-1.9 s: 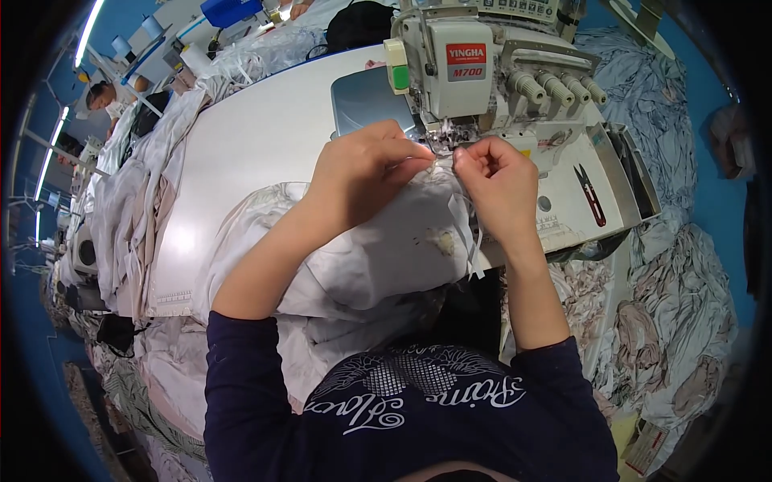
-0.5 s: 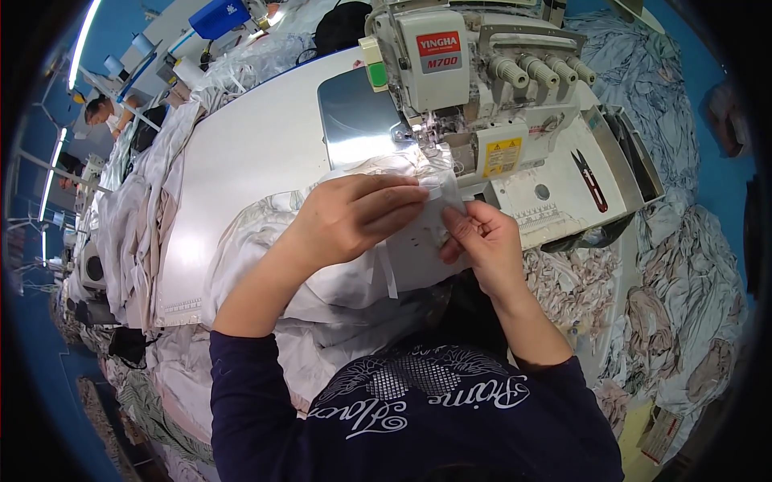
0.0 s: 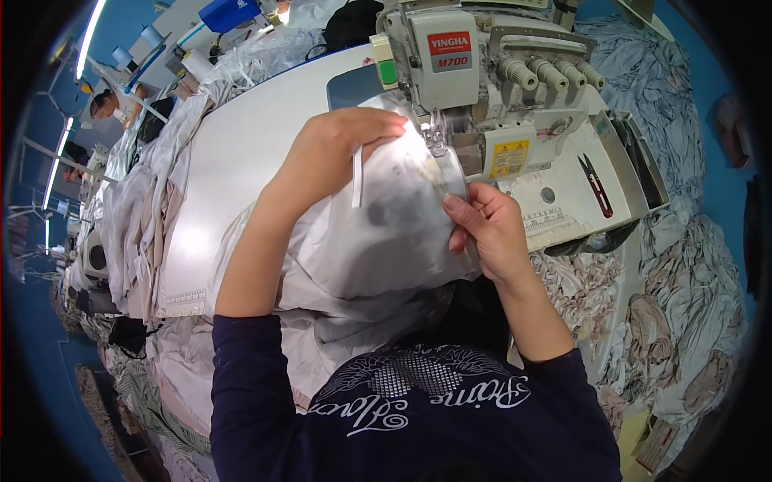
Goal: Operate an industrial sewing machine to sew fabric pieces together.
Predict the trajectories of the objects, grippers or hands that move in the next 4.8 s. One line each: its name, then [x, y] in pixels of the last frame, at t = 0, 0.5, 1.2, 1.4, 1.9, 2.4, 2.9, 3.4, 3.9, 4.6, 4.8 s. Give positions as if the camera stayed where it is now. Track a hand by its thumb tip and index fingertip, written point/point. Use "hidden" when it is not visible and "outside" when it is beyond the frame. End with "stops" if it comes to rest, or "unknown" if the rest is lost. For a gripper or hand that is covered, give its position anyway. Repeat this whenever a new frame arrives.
large white fabric piece with ties: [368, 235] [361, 233] [345, 226] [333, 222] [317, 187] [349, 205] [329, 225] [350, 223] [332, 208] [344, 222] [335, 223]
left hand: [374, 143]/[394, 131] [287, 306]/[276, 293] [211, 203]/[184, 187] [187, 158]/[167, 139] [146, 42]/[139, 23] [260, 171]/[253, 119] [162, 109]/[159, 104] [302, 259]/[295, 247] [196, 68]/[186, 62] [246, 235]/[248, 219] [197, 172]/[193, 159]

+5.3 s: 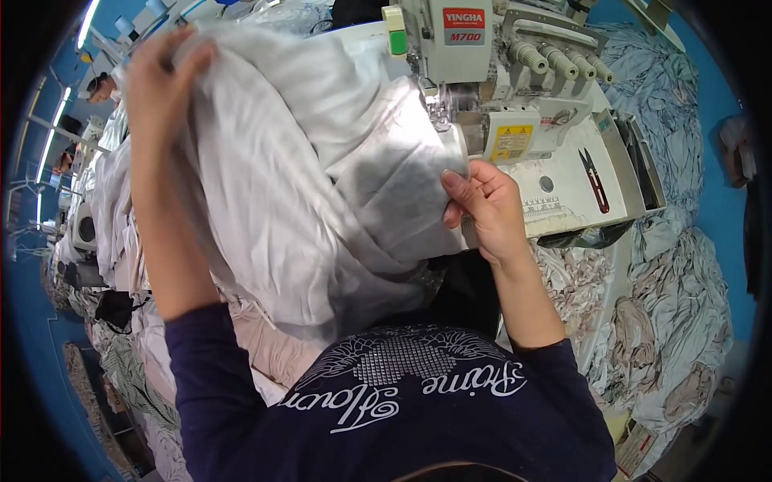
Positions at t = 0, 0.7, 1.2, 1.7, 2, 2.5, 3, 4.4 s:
large white fabric piece with ties: [314, 181] [312, 182] [276, 170] [337, 191] [317, 187] [336, 186] [315, 172] [322, 156]
left hand: [204, 65]/[194, 43] [142, 147]/[124, 147] [70, 66]/[80, 47] [268, 203]/[265, 192] [160, 77]/[154, 70] [282, 212]/[286, 201] [188, 45]/[184, 39] outside

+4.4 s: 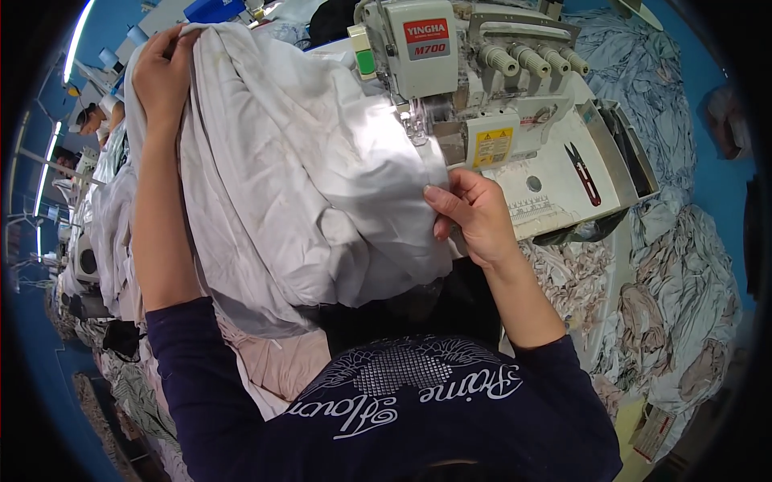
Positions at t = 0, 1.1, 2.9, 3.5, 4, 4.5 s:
large white fabric piece with ties: [308, 181] [272, 150] [281, 172] [270, 175] [276, 242] [294, 240]
right hand: [430, 191]/[435, 201] [428, 191]/[434, 199] [437, 189]/[444, 192] [429, 183]/[429, 169] [420, 334]/[419, 328] [402, 276]/[398, 261]

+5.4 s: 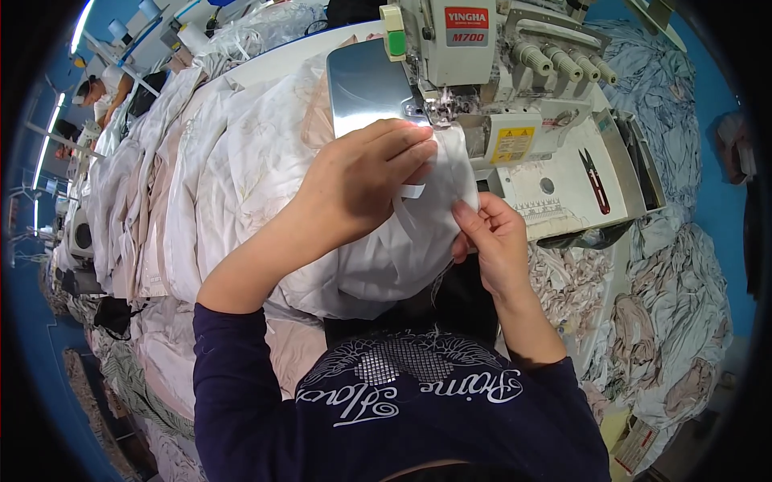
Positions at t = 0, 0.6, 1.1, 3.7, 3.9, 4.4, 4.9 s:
large white fabric piece with ties: [308, 193] [332, 201] [342, 193] [328, 325] [336, 220] [317, 203] [308, 217]
left hand: [407, 171]/[427, 146] [382, 96]/[393, 78] [336, 63]/[350, 49] [266, 337]/[308, 269] [322, 345]/[349, 302] [195, 246]/[181, 220] [250, 295]/[247, 271]
right hand: [460, 206]/[455, 213] [451, 191]/[450, 197] [452, 180]/[450, 187] [574, 254]/[616, 137] [486, 349]/[484, 332] [434, 277]/[429, 257] [464, 190]/[465, 195]

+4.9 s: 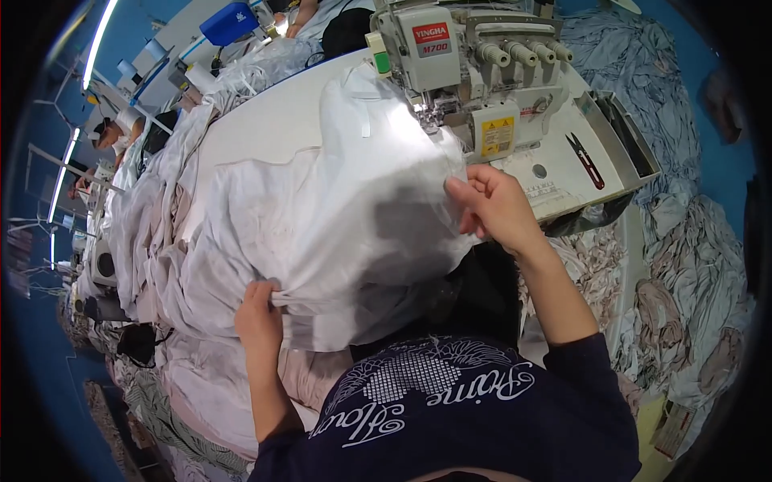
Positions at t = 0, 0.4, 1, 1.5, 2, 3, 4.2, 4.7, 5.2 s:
large white fabric piece with ties: [326, 223] [337, 221] [332, 205] [316, 185] [305, 154] [331, 195] [295, 189] [297, 178] [345, 182]
left hand: [275, 305]/[272, 282] [233, 289]/[222, 280] [181, 234]/[181, 243] [130, 132]/[133, 130] [131, 15]/[144, 8] [220, 125]/[214, 115] unknown
right hand: [460, 181]/[462, 187] [446, 172]/[448, 189] [446, 173]/[446, 184] [442, 176]/[443, 186] [442, 177]/[444, 187] [444, 174]/[444, 184] [446, 176]/[440, 180] [445, 176]/[444, 183] [452, 174]/[452, 184]

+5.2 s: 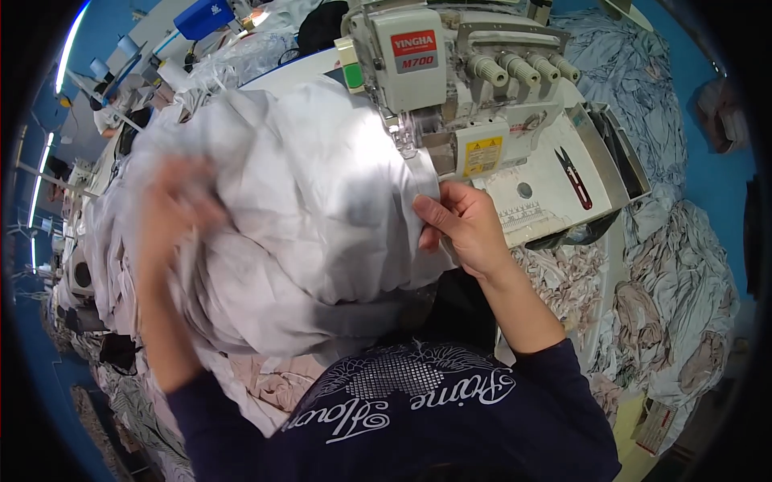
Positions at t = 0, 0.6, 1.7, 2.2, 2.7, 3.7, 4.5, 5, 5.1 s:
large white fabric piece with ties: [296, 217] [261, 225] [289, 223] [282, 230] [281, 208] [242, 192] [225, 223] [224, 221] [227, 217]
left hand: [197, 208]/[194, 181] [103, 106]/[92, 107] [275, 258]/[259, 233] [151, 109]/[147, 109] [164, 48]/[156, 47] unknown

